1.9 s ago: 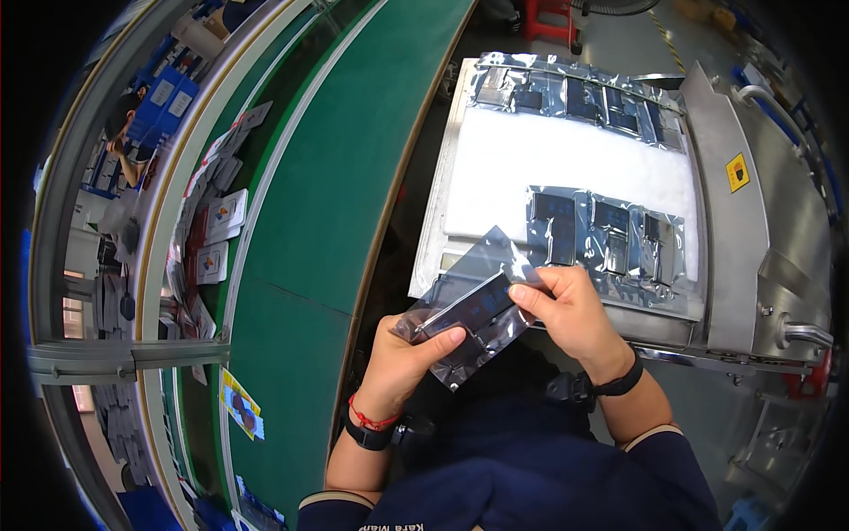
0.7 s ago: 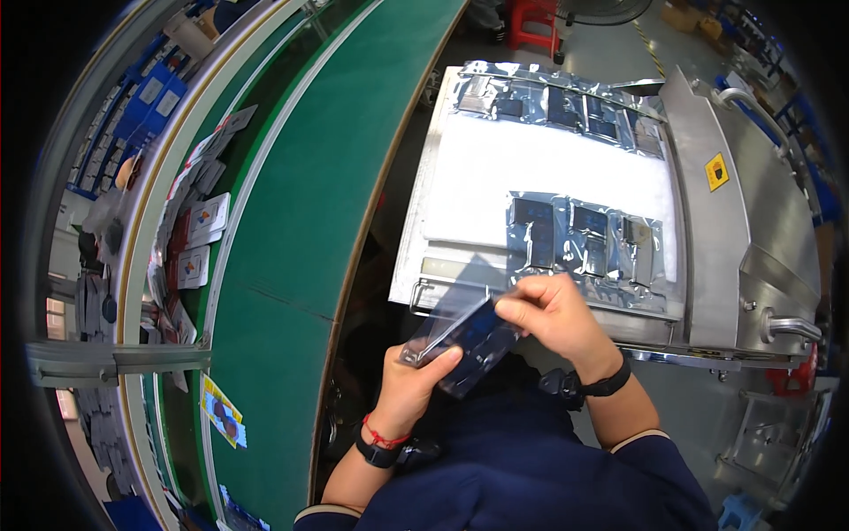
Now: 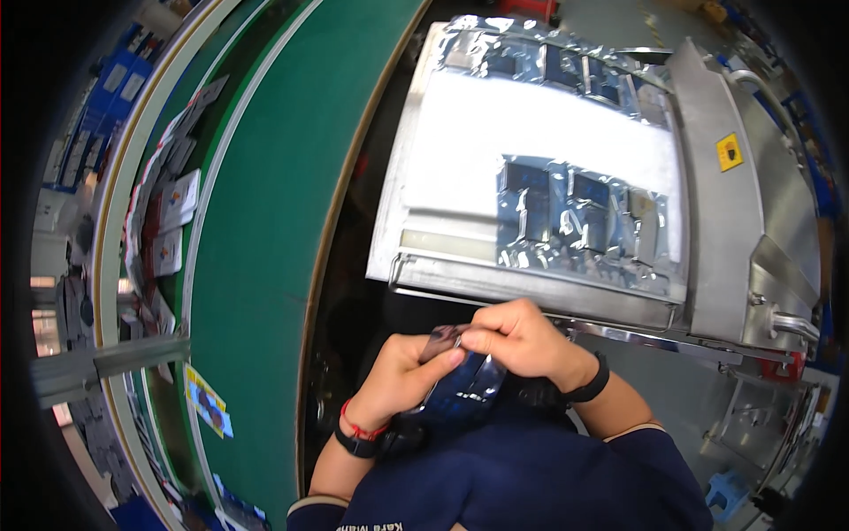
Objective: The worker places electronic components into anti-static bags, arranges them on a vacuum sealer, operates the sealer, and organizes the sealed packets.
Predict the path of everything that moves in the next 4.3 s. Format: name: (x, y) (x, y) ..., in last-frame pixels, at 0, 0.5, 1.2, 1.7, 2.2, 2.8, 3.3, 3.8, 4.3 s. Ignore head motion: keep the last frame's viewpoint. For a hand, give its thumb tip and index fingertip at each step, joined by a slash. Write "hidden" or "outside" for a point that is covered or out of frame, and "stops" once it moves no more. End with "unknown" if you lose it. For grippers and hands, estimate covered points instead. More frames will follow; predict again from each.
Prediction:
left hand: (457, 359)/(465, 355) (438, 328)/(457, 324) (449, 338)/(460, 332) (447, 338)/(456, 332) (452, 341)/(455, 341) (445, 339)/(454, 331) (452, 339)/(463, 336) (425, 322)/(458, 324) (451, 338)/(459, 330)
right hand: (465, 338)/(483, 351) (474, 329)/(479, 340) (476, 333)/(475, 340) (472, 326)/(469, 336) (472, 328)/(466, 329) (472, 337)/(479, 343) (466, 338)/(465, 343) (476, 318)/(465, 336) (468, 334)/(467, 341)

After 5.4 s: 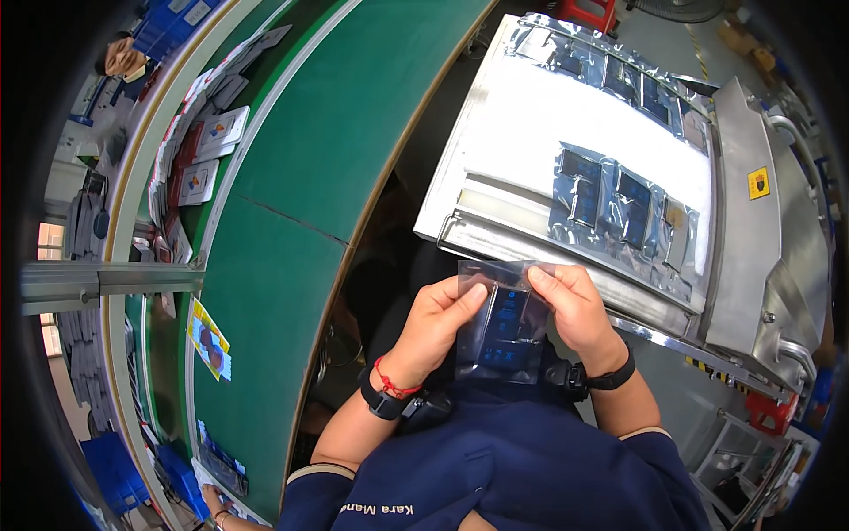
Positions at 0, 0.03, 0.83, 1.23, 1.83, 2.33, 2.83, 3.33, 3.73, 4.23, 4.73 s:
battery in anti-static bag: (503, 324) (503, 323) (485, 289) (486, 292) (480, 320) (503, 312) (482, 282) (487, 257) (474, 257) (457, 246) (444, 249)
bunch of three sealed silver packets: (627, 216) (627, 216) (627, 216) (627, 216) (627, 216) (627, 216) (625, 222) (619, 213) (621, 209) (654, 202) (574, 198)
left hand: (483, 290)/(500, 284) (485, 293)/(499, 284) (429, 275)/(443, 261) (445, 284)/(450, 276) (381, 271)/(451, 302) (494, 324)/(499, 314) (480, 285)/(484, 272) (481, 292)/(488, 245) (473, 291)/(477, 244) (477, 295)/(464, 231) (452, 275)/(446, 239)
right hand: (533, 271)/(511, 291) (534, 269)/(512, 289) (515, 309)/(507, 283) (518, 316)/(512, 299) (513, 308)/(507, 291) (659, 250)/(681, 239) (671, 247)/(709, 228) (634, 222)/(661, 209) (634, 216)/(660, 209) (658, 199)/(683, 174) (573, 193)/(609, 171)

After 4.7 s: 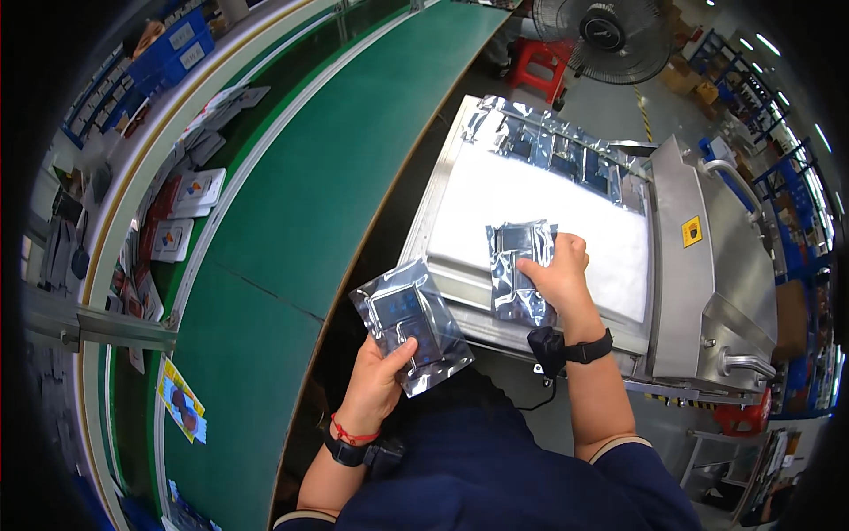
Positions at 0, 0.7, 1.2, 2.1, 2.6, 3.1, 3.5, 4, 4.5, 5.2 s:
battery in anti-static bag: (410, 325) (413, 322) (408, 318) (373, 331) (398, 373) (406, 374) (402, 360) (416, 376) (398, 369) (436, 425)
bunch of three sealed silver packets: (523, 269) (516, 269) (527, 272) (440, 359) (460, 364) (462, 357) (467, 357) (471, 357) (497, 308) (454, 424)
left hand: (419, 348)/(412, 316) (418, 331)/(410, 302) (398, 327)/(400, 300) (335, 351)/(353, 326) (396, 398)/(402, 392) (401, 401)/(410, 392) (399, 398)/(407, 385) (395, 405)/(419, 389) (400, 401)/(404, 379) (407, 411)/(445, 378)
right hand: (521, 266)/(554, 242) (519, 267)/(541, 229) (538, 267)/(534, 244) (422, 339)/(421, 334) (434, 330)/(446, 344) (436, 320)/(443, 337) (442, 312)/(441, 333) (443, 342)/(444, 345) (517, 312)/(494, 218) (438, 395)/(415, 386)

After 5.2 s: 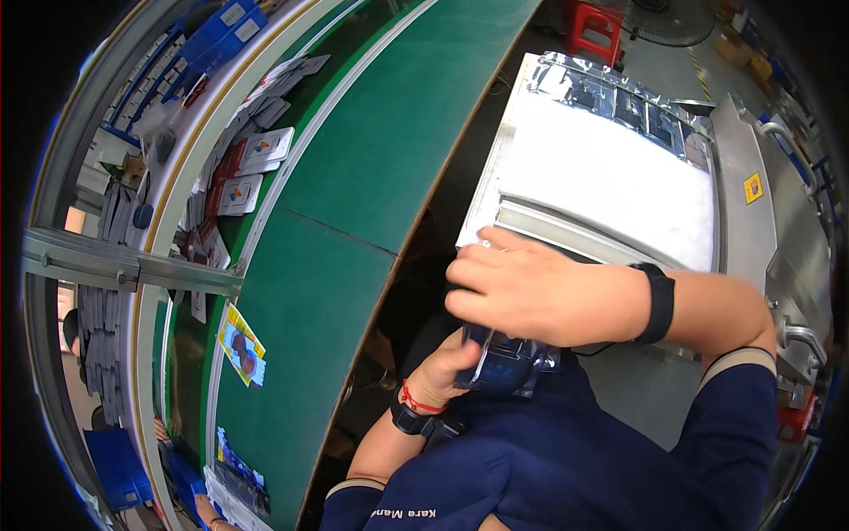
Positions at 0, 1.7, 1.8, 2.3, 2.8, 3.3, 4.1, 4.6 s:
bunch of three sealed silver packets: (520, 361) (494, 260) (484, 258) (333, 283) (322, 291) stops
bunch of five sealed silver packets: (620, 104) (620, 104) (620, 104) (620, 104) (620, 104) (629, 97) (626, 97) (600, 90)
metal wire clamp bar: (624, 85) (624, 85) (624, 85) (611, 89) (609, 70) (623, 69) stops
left hand: (474, 343)/(513, 314) (504, 290)/(504, 258) (493, 289)/(491, 257) (339, 302)/(336, 282) (329, 310)/(320, 290) (324, 309)/(322, 293) (333, 304)/(324, 284) (333, 305)/(325, 285)
right hand: (506, 325)/(485, 312) (571, 218)/(579, 166) (593, 182)/(599, 145) (670, 109)/(667, 107) (670, 93)/(667, 92) (671, 151)/(690, 152) (637, 126)/(660, 121) (606, 105)/(630, 104)

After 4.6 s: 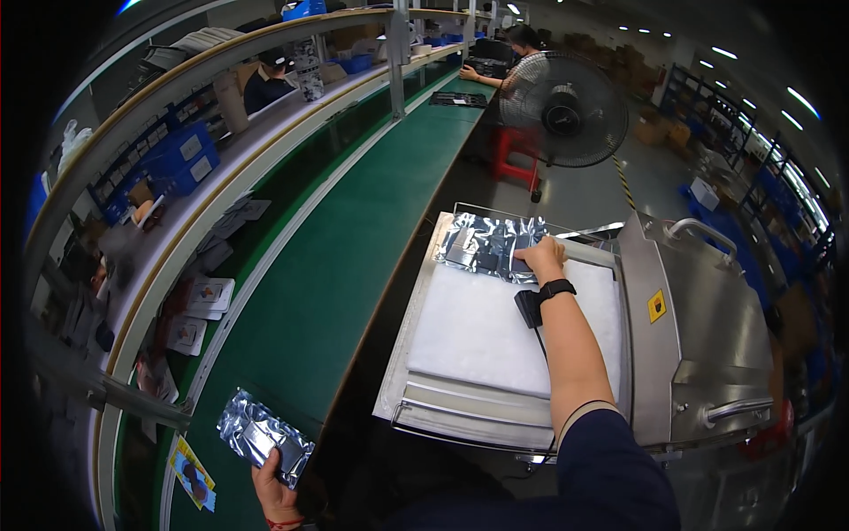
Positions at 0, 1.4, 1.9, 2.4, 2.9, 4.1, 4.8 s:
bunch of three sealed silver packets: (265, 435) (271, 434) (309, 428) (297, 487) (299, 491) (262, 500) outside
bunch of five sealed silver packets: (507, 248) (470, 233) (363, 350) (307, 449) (323, 451) (281, 490) outside
left hand: (273, 452)/(264, 432) (284, 451)/(270, 429) (328, 447)/(318, 421) (301, 496)/(303, 470) (311, 502)/(305, 480) outside/(279, 496) outside/(289, 525)
right hand: (518, 252)/(543, 244) (467, 235)/(485, 225) (366, 353)/(360, 322) (317, 463)/(305, 437) (329, 445)/(320, 422) (288, 489)/(266, 457) outside/(257, 522)

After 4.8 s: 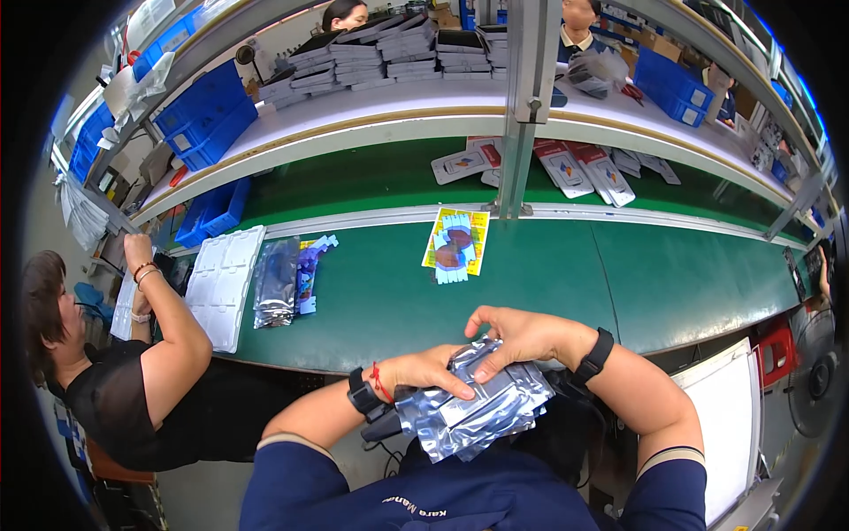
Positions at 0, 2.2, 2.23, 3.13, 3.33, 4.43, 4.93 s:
bunch of three sealed silver packets: (471, 405) (350, 333) (348, 330) (353, 325) (345, 310) (357, 162) (330, 164)
bunch of five sealed silver packets: (480, 402) (357, 330) (355, 327) (358, 321) (349, 307) (357, 162) (330, 164)
yellow card with blue stickers: (455, 243) (431, 197) (427, 189) hidden hidden hidden hidden
left hand: (471, 398)/(492, 371) (361, 338)/(376, 312) (358, 340)/(374, 312) (347, 340)/(361, 326) (351, 325)/(354, 306) (372, 337)/(351, 314) (365, 344)/(352, 332)
right hand: (478, 378)/(469, 336) (430, 193)/(433, 185) (426, 183)/(430, 175) (395, 139)/(400, 139) (389, 179)/(389, 199) (376, 144)/(380, 142) (366, 156)/(371, 156)

